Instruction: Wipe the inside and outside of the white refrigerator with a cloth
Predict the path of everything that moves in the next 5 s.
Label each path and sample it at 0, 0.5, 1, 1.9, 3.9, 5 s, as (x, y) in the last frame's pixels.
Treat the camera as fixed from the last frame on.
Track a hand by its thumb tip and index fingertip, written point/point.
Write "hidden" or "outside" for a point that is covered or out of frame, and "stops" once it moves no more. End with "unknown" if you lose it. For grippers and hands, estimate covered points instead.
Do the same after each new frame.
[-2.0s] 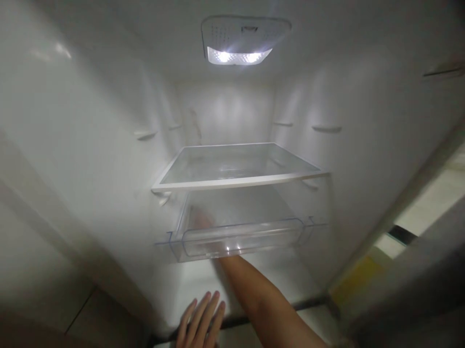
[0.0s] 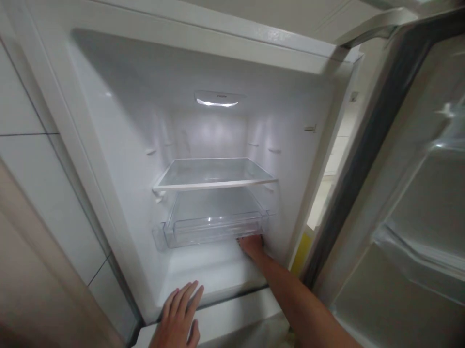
patterned cleaning cloth: (248, 241) (218, 246) (184, 251) (203, 278) (183, 259) hidden
left hand: (189, 315)/(203, 288) (198, 310)/(204, 290) (187, 317)/(202, 288) (189, 315)/(201, 289) stops

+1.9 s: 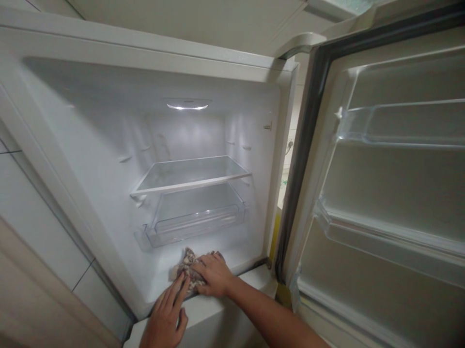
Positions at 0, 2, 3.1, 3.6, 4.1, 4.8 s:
patterned cleaning cloth: (191, 271) (171, 257) hidden hidden hidden (192, 269)
right hand: (191, 293)/(190, 268) (157, 257)/(159, 250) unknown

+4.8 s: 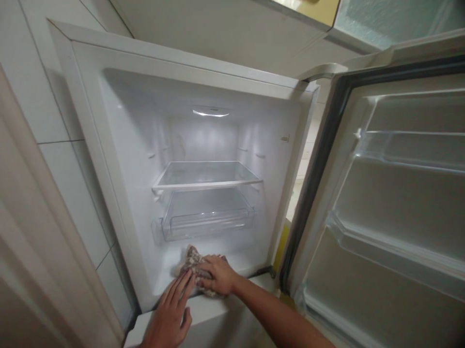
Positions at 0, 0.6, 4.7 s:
patterned cleaning cloth: (198, 269) (186, 267) hidden
right hand: (196, 286)/(193, 270) (188, 278)/(182, 268) unknown

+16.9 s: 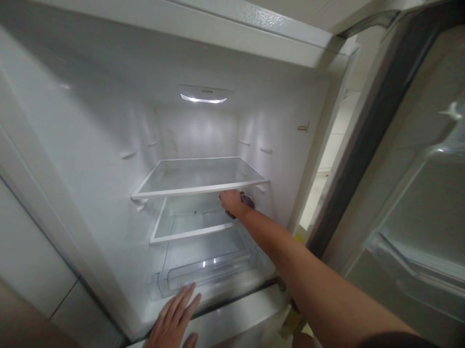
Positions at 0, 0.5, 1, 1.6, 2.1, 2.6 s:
patterned cleaning cloth: hidden hidden (179, 205) (211, 218) (194, 213) (179, 208)

